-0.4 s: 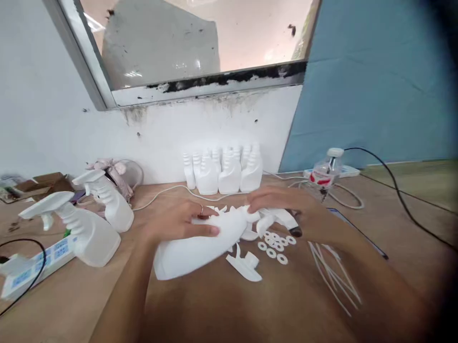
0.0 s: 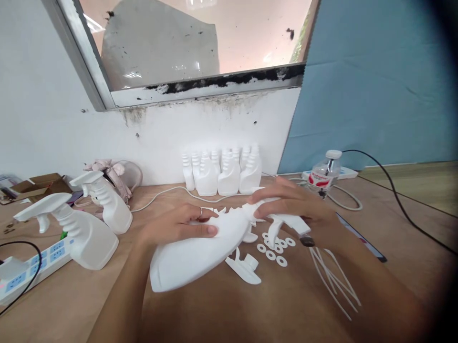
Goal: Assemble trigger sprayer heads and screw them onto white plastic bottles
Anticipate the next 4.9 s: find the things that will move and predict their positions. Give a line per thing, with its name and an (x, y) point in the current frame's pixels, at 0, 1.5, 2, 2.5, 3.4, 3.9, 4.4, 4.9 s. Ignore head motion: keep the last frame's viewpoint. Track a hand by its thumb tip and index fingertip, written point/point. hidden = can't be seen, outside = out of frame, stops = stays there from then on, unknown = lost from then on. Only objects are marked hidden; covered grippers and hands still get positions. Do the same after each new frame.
white plastic bottle: (197, 254) (202, 194) (257, 179) (261, 180) (252, 178) stops
white trigger sprayer head: (285, 223) hidden hidden outside (234, 180) (237, 187) (226, 183) (153, 168)
brown-handled screwdriver: (306, 241) hidden hidden outside (289, 207) (262, 200) (254, 218) (302, 180)
thin white dip tube: hidden hidden hidden (363, 142) (319, 132) (282, 177) (282, 208) hidden
left hand: (219, 230)/(219, 234) (204, 179)/(200, 175) (258, 175)/(250, 170) (259, 176)/(248, 169) (250, 178)/(242, 170) (243, 189)/(242, 186) (240, 184)/(233, 188) (165, 160)/(160, 167)

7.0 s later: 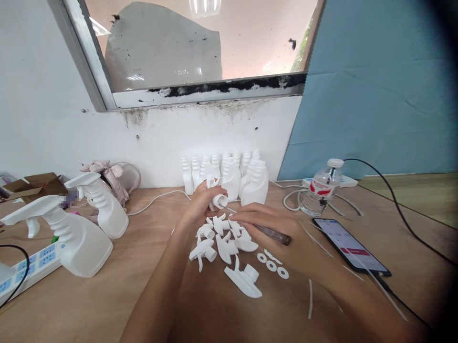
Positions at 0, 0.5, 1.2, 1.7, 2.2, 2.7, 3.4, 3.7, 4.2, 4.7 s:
white trigger sprayer head: (217, 192) (218, 195) (224, 198) (220, 195) (217, 196) (223, 197) stops
brown-handled screwdriver: (263, 230) (275, 227) (278, 234) (270, 224) (273, 235) (276, 239) (276, 236) (268, 235) (276, 236) (280, 236)
left hand: (229, 192)/(221, 193) (230, 192)/(223, 191) (236, 200)/(227, 195) (231, 195)/(223, 193) (232, 193)/(221, 192) (235, 197)/(224, 192) (239, 200)/(228, 195) (236, 197)/(224, 194) stops
right hand: (248, 222)/(227, 223) (253, 218)/(239, 225) (256, 227)/(242, 234) (249, 218)/(237, 223) (254, 227)/(232, 229) (258, 228)/(243, 236) (258, 227)/(253, 243) (250, 227)/(238, 236) (255, 227)/(245, 238) (257, 225)/(251, 240)

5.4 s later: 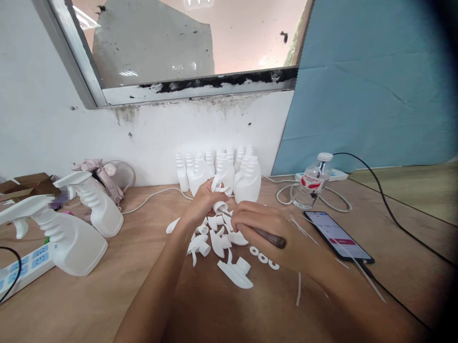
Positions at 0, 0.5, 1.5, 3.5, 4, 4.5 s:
white trigger sprayer head: (220, 195) (210, 193) (213, 193) hidden hidden hidden
brown-handled screwdriver: (260, 232) (259, 229) (260, 237) (299, 235) (300, 227) (302, 219)
white plastic bottle: (76, 246) (76, 246) (76, 246) (76, 246) (83, 241) (109, 231)
white trigger sprayer head: (24, 210) (24, 210) (24, 210) (24, 210) (38, 199) hidden
left hand: (229, 199)/(221, 190) (223, 192)/(214, 187) (226, 190)/(216, 187) unknown
right hand: (242, 222)/(243, 240) (238, 224)/(227, 232) (240, 225)/(231, 234) (276, 238)/(260, 233) unknown

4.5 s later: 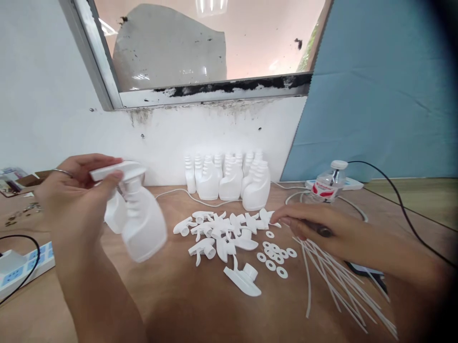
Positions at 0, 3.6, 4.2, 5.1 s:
brown-handled screwdriver: (316, 227) hidden (335, 215) (311, 208)
white plastic bottle: (143, 225) (240, 185) stops
white trigger sprayer head: hidden hidden (288, 204) (265, 196)
left hand: (123, 173)/(112, 160) (215, 173)/(210, 166) (296, 215)/(295, 202) (293, 205)/(274, 187)

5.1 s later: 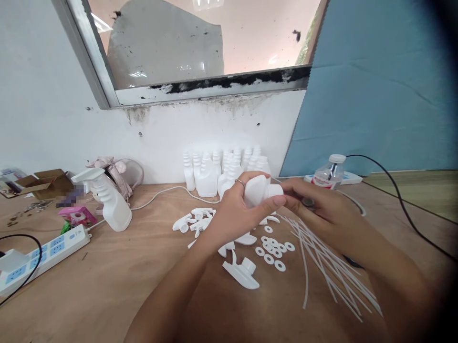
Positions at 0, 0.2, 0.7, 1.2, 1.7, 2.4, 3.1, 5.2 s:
brown-handled screwdriver: (306, 201) (318, 202) (327, 181) (325, 175) (335, 224) (271, 226) (264, 237) (293, 211)
white trigger sprayer head: (261, 191) (261, 191) (238, 176) (217, 182) (221, 194) (220, 197) (217, 194) (181, 244)
white plastic bottle: (116, 209) (116, 209) (116, 209) (116, 209) (116, 209) (116, 209) (116, 209) (112, 197)
thin white dip tube: (286, 221) (286, 220) (291, 181) hidden hidden hidden hidden hidden
left hand: (287, 198)/(270, 181) (290, 195)/(271, 190) (258, 179)/(241, 173) (209, 158)/(212, 173) (224, 166)/(220, 186) (221, 168)/(215, 187) (221, 167)/(216, 183) (131, 188)/(129, 191)
right hand: (279, 197)/(282, 205) (282, 194)/(300, 219) (297, 176)/(311, 197) (308, 174)/(305, 178) (289, 208)/(284, 223) (254, 220)/(243, 219) (246, 227)/(233, 222) (270, 214)/(268, 217)

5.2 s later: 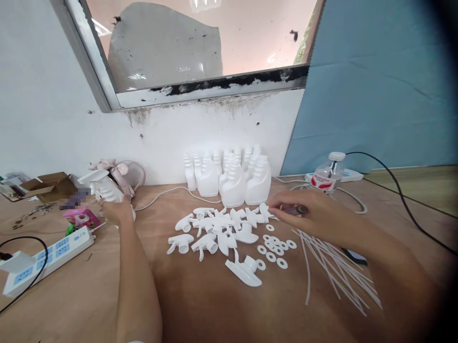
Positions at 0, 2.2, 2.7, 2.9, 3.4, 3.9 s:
brown-handled screwdriver: (293, 209) hidden hidden hidden (358, 197) (325, 202)
white plastic bottle: (116, 198) (203, 181) (209, 189) (211, 189) (214, 195) (214, 195)
white trigger sprayer head: (94, 178) hidden hidden hidden (337, 176) (254, 187)
left hand: (134, 189)/(131, 193) (200, 184)/(197, 172) (207, 187)/(204, 181) (210, 188)/(206, 181) (225, 172)/(224, 164) (259, 191)/(259, 169)

